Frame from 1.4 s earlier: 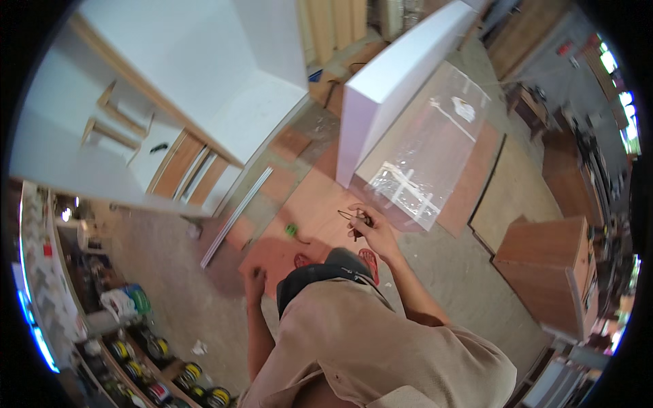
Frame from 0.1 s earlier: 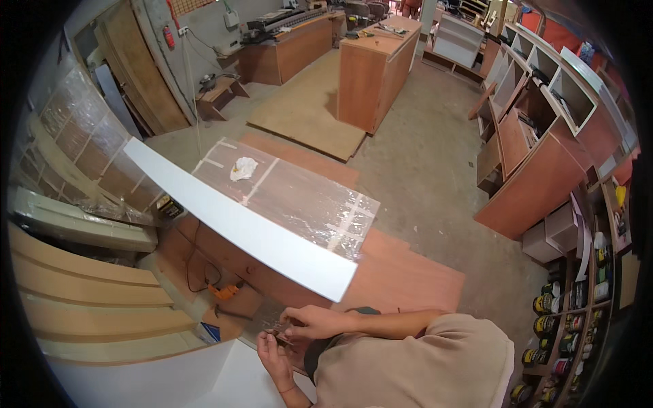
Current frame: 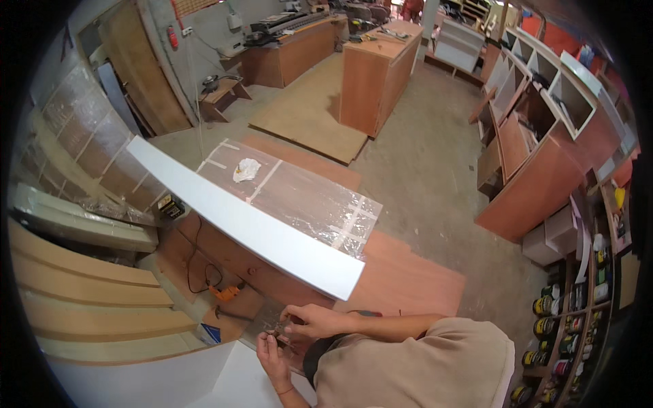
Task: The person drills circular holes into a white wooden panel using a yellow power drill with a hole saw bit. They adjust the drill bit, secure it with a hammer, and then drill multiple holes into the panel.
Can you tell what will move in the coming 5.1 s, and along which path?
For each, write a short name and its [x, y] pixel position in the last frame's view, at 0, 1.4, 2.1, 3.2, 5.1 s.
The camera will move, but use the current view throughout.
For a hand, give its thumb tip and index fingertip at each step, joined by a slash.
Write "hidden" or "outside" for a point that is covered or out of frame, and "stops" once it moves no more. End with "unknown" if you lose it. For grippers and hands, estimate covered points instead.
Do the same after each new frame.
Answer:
metal chuck key with wire loop: [278, 335] [175, 266] [176, 285] hidden hidden
left hand: [267, 336]/[271, 334] [170, 256]/[171, 258] [174, 276]/[175, 276] [205, 329]/[205, 325] [235, 285]/[231, 276]
right hand: [286, 330]/[283, 321] [223, 210]/[229, 206] [235, 204]/[242, 204] [230, 202]/[236, 204] [232, 198]/[246, 195]

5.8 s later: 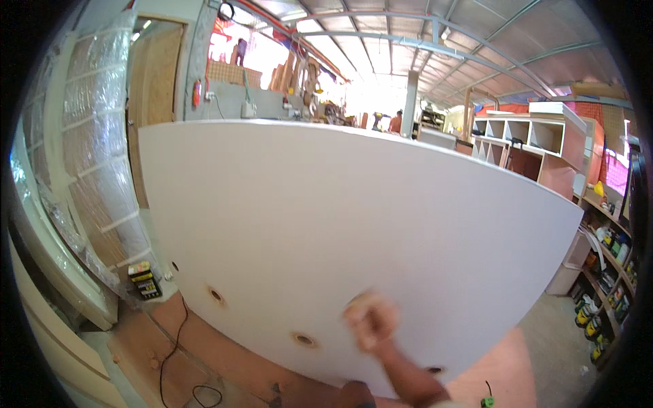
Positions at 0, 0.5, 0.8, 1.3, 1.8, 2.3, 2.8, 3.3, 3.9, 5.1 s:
yellow corded power drill: outside [257, 407] outside outside outside outside outside outside outside outside
round hole saw bit: [276, 389] [276, 389] [276, 389] [276, 389] [276, 389] [286, 392] [295, 394] [291, 389] [275, 363] [272, 364]
left hand: [267, 391]/[250, 381] [258, 407]/[247, 398] outside outside outside outside outside outside outside outside/[261, 406]
right hand: [355, 311]/[353, 314] [294, 406]/[297, 399] outside [283, 394]/[292, 381] [284, 392]/[292, 389] [277, 392]/[278, 384] [303, 401]/[308, 394] [283, 394]/[292, 387] [284, 366]/[273, 359] [273, 396]/[266, 376]

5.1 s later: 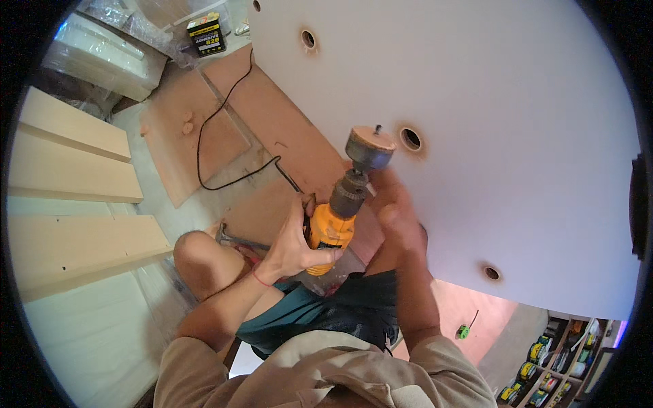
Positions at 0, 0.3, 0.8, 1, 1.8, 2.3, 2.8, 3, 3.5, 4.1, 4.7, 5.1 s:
yellow corded power drill: [333, 224] [345, 211] [406, 232] [409, 235] [400, 238] [388, 240] [405, 230] [407, 231] [387, 244] [380, 232] [366, 235] [375, 232]
round hole saw bit: [370, 147] [393, 138] [474, 155] [469, 168] [436, 191] [427, 192] [458, 169] [464, 174] [408, 182] [422, 153] [385, 194] [381, 182]
metal chuck key with wire loop: hidden hidden [346, 173] [413, 186] [395, 224] [400, 212] [421, 199] [428, 199] [378, 207] [388, 185] hidden hidden
left hand: [339, 252]/[317, 207] [356, 239]/[329, 194] [363, 176]/[363, 170] [402, 177]/[410, 186] [409, 194]/[408, 212] [398, 210]/[397, 200] [417, 196]/[425, 189] [433, 211]/[426, 188] [387, 178]/[385, 208] [399, 139]/[397, 172] [379, 153]/[374, 186] [391, 157]/[387, 175]
right hand: [364, 204]/[357, 162] [356, 194]/[344, 186] [455, 219]/[421, 187] [443, 229]/[424, 190] [406, 240]/[409, 198] [389, 236]/[397, 198] [436, 213]/[421, 182] [439, 214]/[426, 184] [385, 225]/[394, 192] [383, 195]/[400, 180] [363, 230]/[373, 190] [367, 224]/[376, 184]

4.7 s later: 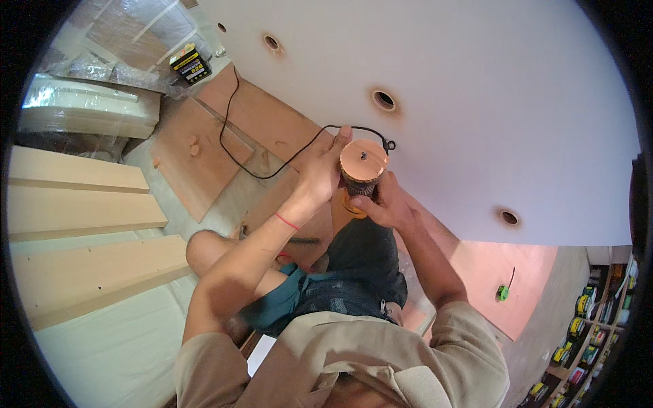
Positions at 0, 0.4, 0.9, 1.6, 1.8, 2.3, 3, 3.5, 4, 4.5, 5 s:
yellow corded power drill: [355, 205] [362, 201] [382, 200] [407, 185] [390, 207] [378, 225] [388, 213] [378, 213] [381, 207] [369, 207] [353, 217]
round hole saw bit: [363, 162] [356, 152] [423, 140] [386, 193] [343, 253] [323, 313] [325, 296] [314, 294] [329, 287] [306, 280] [273, 293]
metal chuck key with wire loop: hidden hidden hidden [356, 190] [323, 232] [324, 240] [324, 252] [329, 231] [340, 227] [312, 227] [285, 243]
left hand: [340, 125]/[349, 157] [353, 126]/[358, 144] [402, 116]/[400, 136] [343, 149]/[353, 192] [336, 190]/[326, 250] [334, 258]/[330, 280] [336, 259]/[342, 270] [323, 250]/[322, 260] [337, 234]/[336, 237] [321, 241]/[316, 251] [297, 251]/[297, 257]
right hand: [348, 200]/[354, 162] [349, 193]/[355, 156] [398, 168]/[388, 156] [373, 223]/[379, 184] [351, 256]/[357, 221] [342, 296]/[343, 259] [342, 292]/[347, 245] [330, 278]/[334, 245] [339, 268]/[348, 239] [326, 270]/[330, 242] [310, 285]/[300, 252]

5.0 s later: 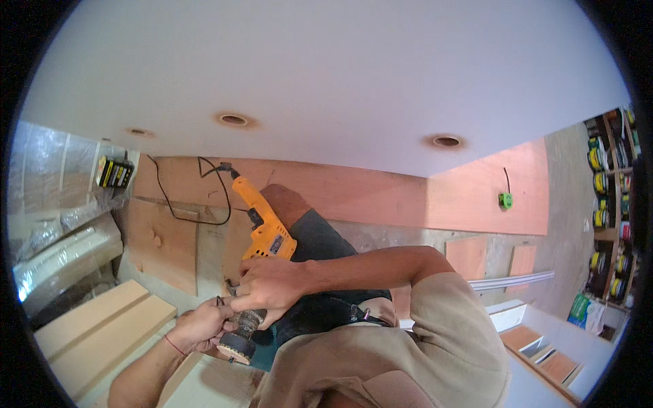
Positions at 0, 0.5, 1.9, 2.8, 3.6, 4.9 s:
yellow corded power drill: [269, 247] [268, 243] [274, 242] [265, 248] [272, 248] [300, 225]
round hole saw bit: [236, 348] [226, 342] [242, 187] [254, 160] [275, 169] [331, 189]
metal chuck key with wire loop: [225, 304] [221, 295] hidden [203, 230] [234, 226] [269, 239]
left hand: [238, 305]/[241, 309] [231, 308]/[226, 318] [187, 222]/[193, 207] [200, 232]/[200, 223] [233, 238]/[232, 218] [264, 232]/[266, 214]
right hand: [265, 325]/[238, 305] [260, 322]/[240, 300] [248, 218]/[253, 207] [273, 188]/[254, 208] [315, 228]/[273, 211] [315, 242]/[295, 196]

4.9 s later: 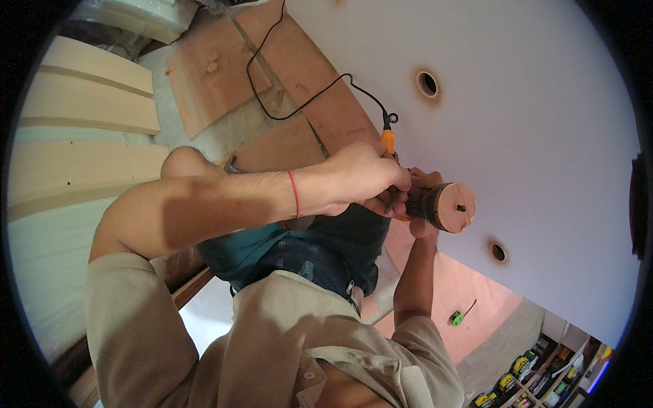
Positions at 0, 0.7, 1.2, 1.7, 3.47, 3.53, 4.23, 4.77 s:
yellow corded power drill: [400, 200] [407, 200] [415, 190] [417, 191] [403, 184] [403, 183] [411, 179] [406, 174]
round hole saw bit: [451, 207] [483, 187] [490, 171] [474, 195] [420, 212] [417, 211] [431, 200] [412, 202]
metal chuck key with wire loop: [394, 190] [428, 176] [439, 161] [425, 175] hidden hidden [391, 182] [388, 182]
metal claw hammer: [240, 168] [240, 168] [240, 168] [256, 171] [375, 204] [375, 204] [368, 152] [391, 201]
left hand: [403, 183]/[410, 172] [445, 173]/[427, 170] [318, 105]/[325, 111] [274, 177]/[271, 174] [341, 188]/[367, 167] [340, 192]/[366, 175] [320, 153]/[330, 131] [328, 173]/[349, 152]
right hand: [402, 223]/[415, 178] [435, 207]/[447, 168] [438, 187]/[453, 164] [417, 208]/[437, 186] [381, 225]/[397, 187] [381, 224]/[399, 187] [388, 217]/[402, 180] [380, 217]/[401, 178]

